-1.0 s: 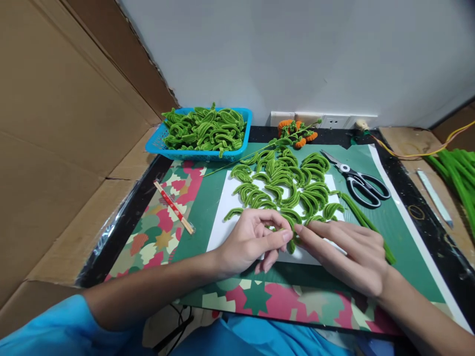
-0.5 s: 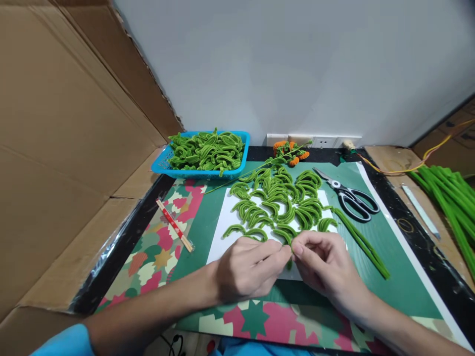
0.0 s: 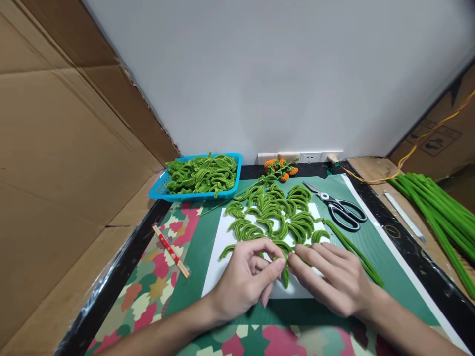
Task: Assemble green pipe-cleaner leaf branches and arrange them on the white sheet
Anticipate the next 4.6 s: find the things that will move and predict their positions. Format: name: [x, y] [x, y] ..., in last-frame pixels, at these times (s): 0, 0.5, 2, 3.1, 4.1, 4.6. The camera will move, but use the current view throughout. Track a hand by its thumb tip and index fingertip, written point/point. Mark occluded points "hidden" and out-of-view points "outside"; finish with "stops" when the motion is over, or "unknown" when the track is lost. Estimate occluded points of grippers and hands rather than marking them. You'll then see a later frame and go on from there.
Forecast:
short bent green pipe-cleaner piece: [286, 260] [292, 250] [292, 251] [298, 261] [301, 261] [297, 262]
left hand: [289, 261]/[282, 265] [282, 261]/[295, 257] [289, 254]/[287, 259] [298, 264]/[289, 265] [299, 267]/[294, 269] [292, 269]/[296, 271]
right hand: [297, 272]/[288, 261] [287, 242]/[295, 261] [298, 256]/[292, 262] [305, 265]/[299, 272] [305, 266]/[309, 279] [303, 257]/[304, 270]

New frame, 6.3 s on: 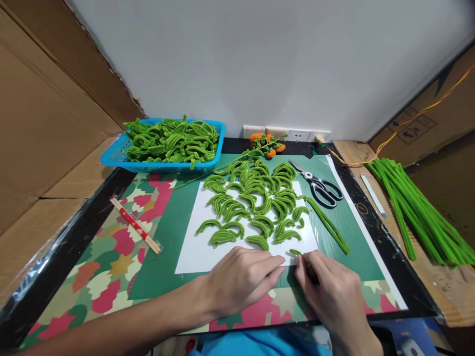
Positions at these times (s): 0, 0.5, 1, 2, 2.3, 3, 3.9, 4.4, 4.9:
bunch of long green pipe cleaners: [328, 223] [328, 223] [321, 217] [273, 222] [271, 208] [276, 217] [278, 215] [276, 208] [288, 219]
left hand: [280, 269]/[282, 271] [272, 266]/[277, 280] [271, 271]/[276, 280] [256, 229]/[258, 230] [256, 225]/[256, 223] [264, 237]/[270, 242] [260, 233]/[264, 233] [260, 230]/[264, 225] [271, 239]/[270, 258]
right hand: [301, 259]/[305, 275] [312, 258]/[318, 268] [325, 222]/[332, 227] [274, 220]/[271, 211] [272, 218]/[269, 209] [280, 200]/[272, 210] [333, 170]/[327, 163] [288, 204]/[277, 205] [279, 218]/[274, 225]

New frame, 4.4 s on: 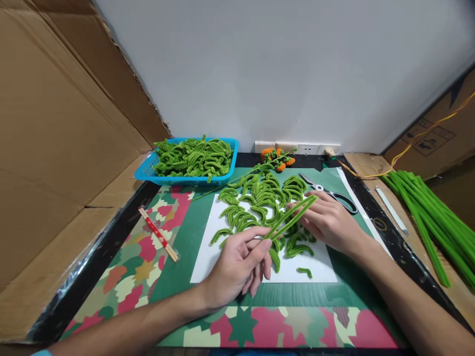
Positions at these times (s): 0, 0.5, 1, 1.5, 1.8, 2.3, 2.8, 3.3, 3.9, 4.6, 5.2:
bunch of long green pipe cleaners: [288, 220] [301, 232] [300, 231] [289, 227] [289, 228] [283, 234] [282, 236] [280, 238] [274, 236] [277, 240] [276, 254]
left hand: [273, 241]/[277, 236] [284, 250]/[283, 270] [274, 235]/[278, 248] [257, 216]/[276, 221] [269, 231]/[280, 227] [267, 228]/[270, 235] [271, 232]/[269, 237] [273, 233]/[267, 239] [271, 233]/[263, 238] [274, 237]/[267, 245] [280, 256]/[274, 260]
right hand: [300, 216]/[290, 217] [291, 230]/[286, 237] [297, 236]/[290, 238] [290, 234]/[282, 231] [291, 234]/[283, 229] [288, 239]/[275, 239] [286, 242]/[271, 235] [289, 245]/[284, 242] [277, 233]/[281, 252] [284, 241]/[295, 261] [283, 261]/[290, 276]

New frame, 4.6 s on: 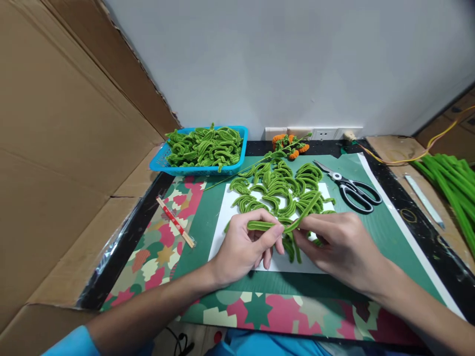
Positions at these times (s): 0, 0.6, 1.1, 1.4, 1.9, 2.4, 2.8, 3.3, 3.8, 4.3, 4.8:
bunch of long green pipe cleaners: [289, 228] [289, 242] [284, 227] [284, 226] [282, 229] [280, 235] [277, 222] [277, 233] [279, 225] [286, 222] [287, 217]
left hand: [286, 226]/[278, 234] [292, 245]/[285, 249] [285, 223]/[278, 229] [285, 226]/[279, 226] [286, 229]/[278, 228] [273, 242]/[281, 244] [279, 222]/[271, 223] [272, 237]/[277, 240] [281, 225]/[274, 226] [283, 225]/[270, 225] [273, 210]/[265, 216]
right hand: [297, 230]/[308, 251] [295, 250]/[303, 265] [292, 230]/[295, 239] [294, 228]/[288, 228] [302, 236]/[285, 231] [274, 235]/[283, 245] [306, 243]/[281, 230] [284, 234]/[286, 242] [281, 228]/[287, 237] [284, 224]/[295, 238] [290, 221]/[294, 236]

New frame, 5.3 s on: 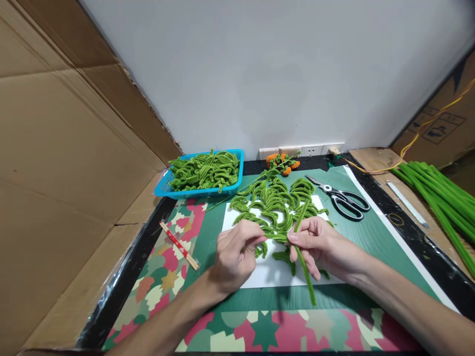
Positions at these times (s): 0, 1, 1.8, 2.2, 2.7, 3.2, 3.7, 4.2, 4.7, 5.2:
bunch of long green pipe cleaners: [286, 236] [280, 231] [276, 237] [274, 238] [285, 234] [285, 236] [282, 238] [284, 244] [283, 242] [272, 242]
left hand: [260, 232]/[263, 238] [274, 224]/[270, 233] [274, 226]/[269, 238] [275, 230]/[270, 234] [287, 242]/[285, 251] [290, 243]/[289, 257] [285, 236]/[278, 251] [287, 241]/[284, 261] [286, 240]/[285, 258] [274, 226]/[272, 227]
right hand: [287, 240]/[292, 254] [280, 243]/[286, 243] [279, 255]/[280, 239] [283, 248]/[282, 245] [286, 241]/[291, 239] [285, 238]/[284, 232] [296, 228]/[291, 228] [289, 246]/[285, 243] [293, 243]/[285, 245] [285, 248]/[281, 242]

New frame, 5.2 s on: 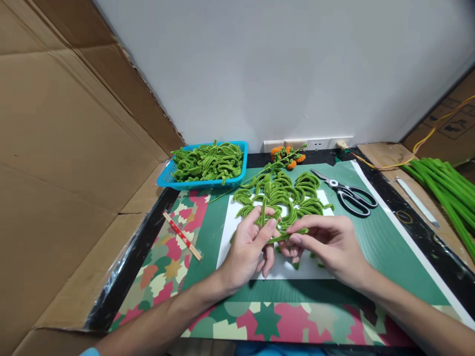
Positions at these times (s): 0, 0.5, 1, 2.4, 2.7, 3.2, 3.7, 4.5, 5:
bunch of long green pipe cleaners: [277, 235] [285, 234] [282, 237] [283, 235] [283, 235] [285, 238] [295, 247] [286, 232] [285, 231]
left hand: [279, 219]/[276, 221] [287, 230]/[282, 233] [286, 226]/[281, 230] [289, 228]/[285, 229] [291, 227]/[284, 227] [289, 231]/[288, 235] [303, 252]/[302, 251] [291, 231]/[285, 234] [288, 228]/[284, 230]
right hand: [290, 241]/[286, 235] [294, 226]/[292, 220] [288, 229]/[285, 228] [287, 236]/[289, 215] [290, 229]/[289, 218] [294, 233]/[286, 220] [300, 231]/[289, 227] [298, 232]/[296, 235] [297, 239]/[300, 249]

